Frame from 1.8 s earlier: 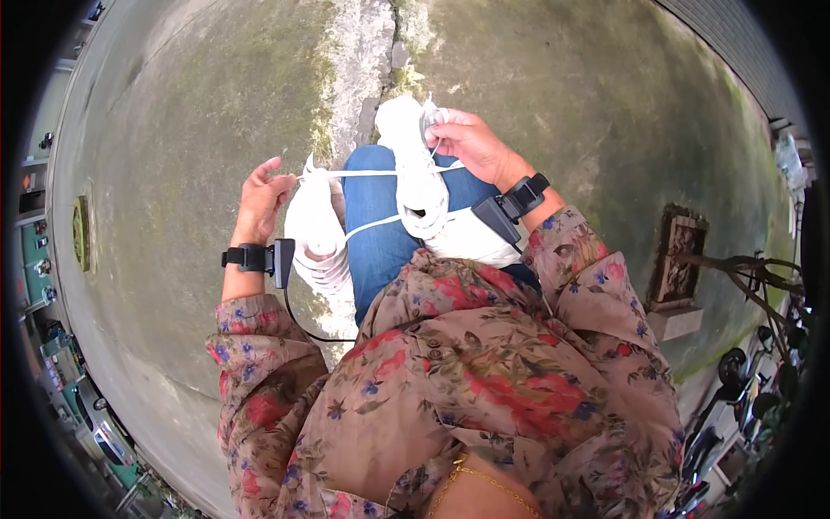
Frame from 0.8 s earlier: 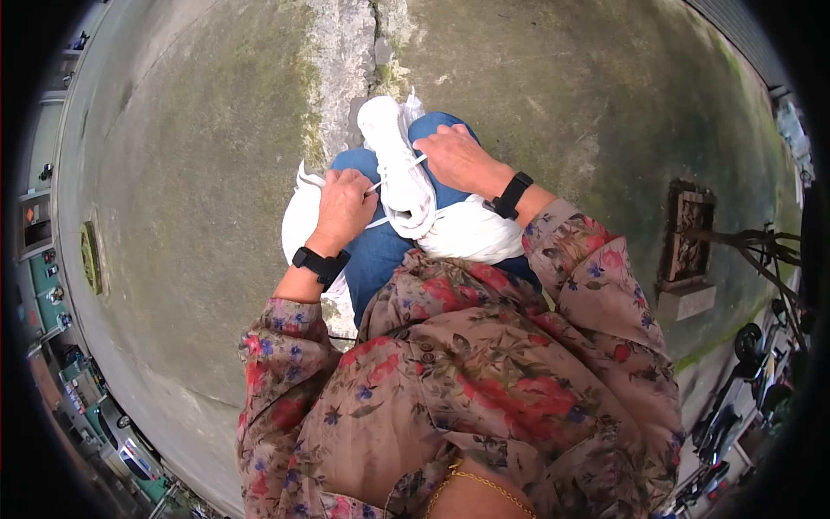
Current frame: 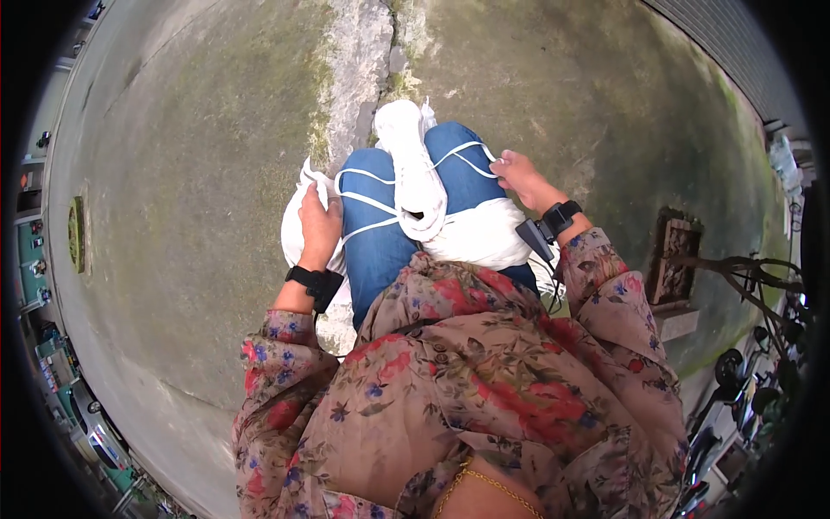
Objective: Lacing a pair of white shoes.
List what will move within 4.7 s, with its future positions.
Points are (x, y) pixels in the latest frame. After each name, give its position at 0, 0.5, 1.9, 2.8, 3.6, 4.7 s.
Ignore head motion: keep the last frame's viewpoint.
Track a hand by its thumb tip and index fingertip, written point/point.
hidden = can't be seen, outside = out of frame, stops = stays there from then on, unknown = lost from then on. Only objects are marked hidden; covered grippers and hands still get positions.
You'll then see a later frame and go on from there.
left hand: (335, 199)/(326, 182) (385, 211)/(381, 207) (392, 183)/(390, 188) (391, 183)/(389, 180) (396, 177)/(393, 177) (393, 178)/(386, 170)
right hand: (492, 164)/(496, 157) (470, 167)/(474, 167) (454, 177)/(453, 177) (452, 175)/(450, 175) (518, 89)/(510, 94) (581, 73)/(571, 78)

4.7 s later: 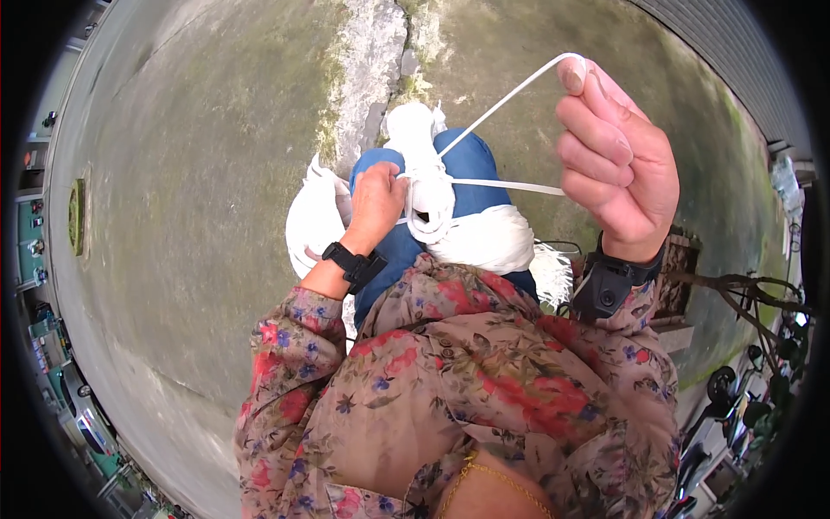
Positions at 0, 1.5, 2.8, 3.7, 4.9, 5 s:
white shoe upper: (314, 215) (314, 215) (314, 215) (314, 215) (306, 215) (287, 218)
flat white shoelace: hidden hidden hidden hidden (474, 224) (513, 140)
left hand: (400, 181)/(393, 173) (391, 206)/(392, 211) (409, 202)/(397, 207) (392, 130)/(389, 134) (283, 221)/(277, 227) (254, 228)/(252, 235)
right hand: (592, 85)/(583, 90) (455, 196)/(455, 197) (450, 197)/(458, 191) (458, 128)/(460, 125) (476, 226)/(483, 223) (539, 126)/(534, 139)

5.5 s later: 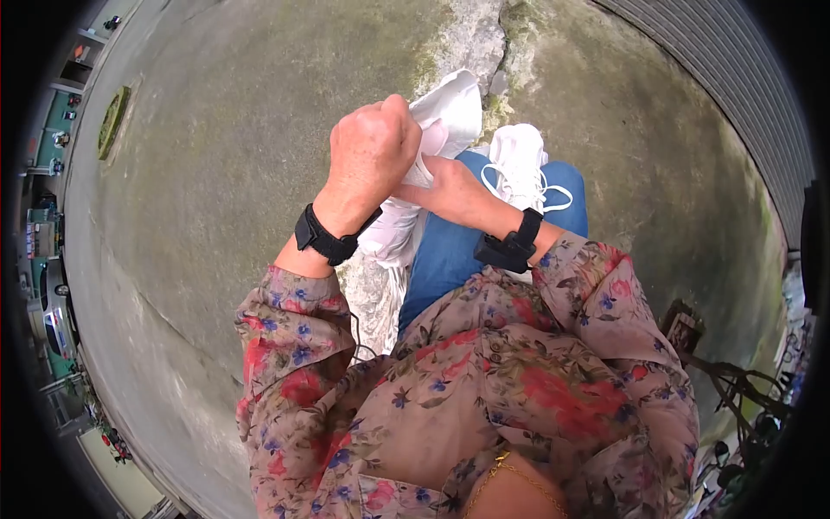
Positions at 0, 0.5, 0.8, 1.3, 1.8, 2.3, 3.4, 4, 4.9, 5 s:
white shoe upper: (434, 127) (486, 155) (560, 193) (538, 199) (528, 188) (529, 190) (523, 181) (512, 190) (517, 178) (517, 178)
flat white shoelace: hidden hidden hidden (559, 231) (542, 192) (583, 213) (545, 221) (576, 143) (545, 212) (538, 215)
left hand: (408, 115)/(391, 127) (436, 188)/(444, 193) (470, 201)/(453, 203) (463, 209)/(458, 205) (480, 209)/(473, 203) (488, 194)/(486, 179) (496, 235)/(497, 234) (486, 162)/(484, 163) (518, 221)/(514, 226) (517, 224)/(512, 227)
right hand: (398, 196)/(414, 171) (485, 189)/(484, 184) (550, 237)/(544, 231) (582, 209)/(564, 217) (525, 219)/(536, 215) (598, 164)/(584, 177) (506, 225)/(503, 223) (578, 140)/(569, 146) (523, 229)/(515, 236) (528, 221)/(518, 229)

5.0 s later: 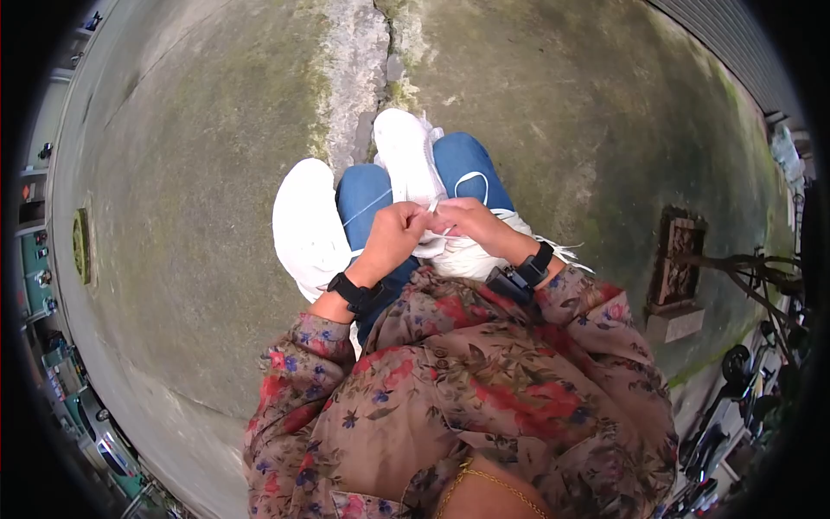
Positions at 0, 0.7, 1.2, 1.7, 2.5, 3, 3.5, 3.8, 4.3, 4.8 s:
white shoe upper: (410, 171) (415, 184) (418, 184) (416, 186) (413, 184) (415, 185) stops
flat white shoelace: (447, 199) (440, 184) (433, 170) (422, 172) (468, 174) (413, 167) (399, 165) (411, 173) (419, 173) (426, 168)
left hand: (427, 218)/(425, 221) (411, 177)/(402, 165) (417, 176)/(404, 167) (415, 178)/(401, 167) (390, 173)/(396, 172) (404, 175)/(401, 173) (199, 158)/(200, 170) (103, 311)/(106, 300) (286, 193)/(289, 180) (420, 173)/(425, 177)
right hand: (438, 210)/(433, 221) (442, 174)/(442, 174) (437, 175)/(441, 173) (430, 173)/(432, 172) (423, 168)/(423, 158) (419, 169)/(418, 158) (475, 174)/(466, 162) (650, 147)/(643, 128) (541, 149)/(533, 148) (446, 175)/(450, 179)

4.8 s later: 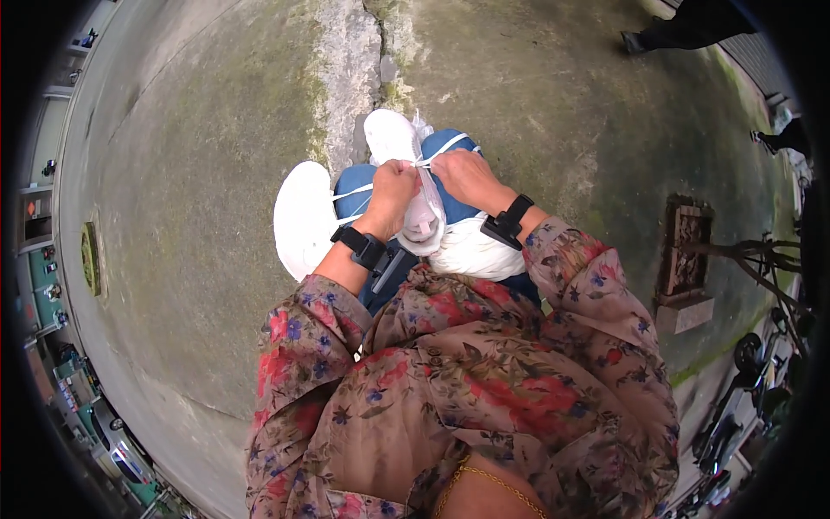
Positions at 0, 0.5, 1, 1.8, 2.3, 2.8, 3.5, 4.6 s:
left hand: (414, 169)/(419, 173) (407, 170)/(412, 169) (385, 174)/(385, 176) (392, 172)/(388, 174) (401, 185)/(389, 178) (391, 191)/(386, 171) (389, 187)/(392, 177) (408, 181)/(411, 179)
right hand: (439, 170)/(445, 174) (425, 166)/(430, 167) (430, 179)/(435, 172) (432, 177)/(426, 165) (430, 183)/(428, 182) (397, 201)/(403, 196) (403, 184)/(405, 182) (421, 166)/(411, 163)

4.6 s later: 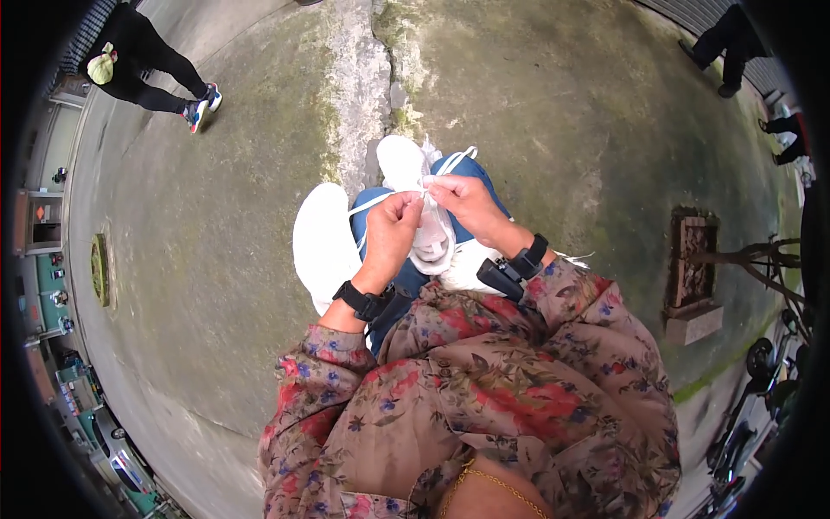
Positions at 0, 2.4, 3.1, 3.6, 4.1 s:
flat white shoelace: (423, 187) hidden hidden (527, 210) (453, 244)
left hand: (419, 203)/(422, 202) (434, 170)/(437, 157) (415, 173)/(414, 171) (466, 300)/(462, 295) (432, 199)/(441, 186)

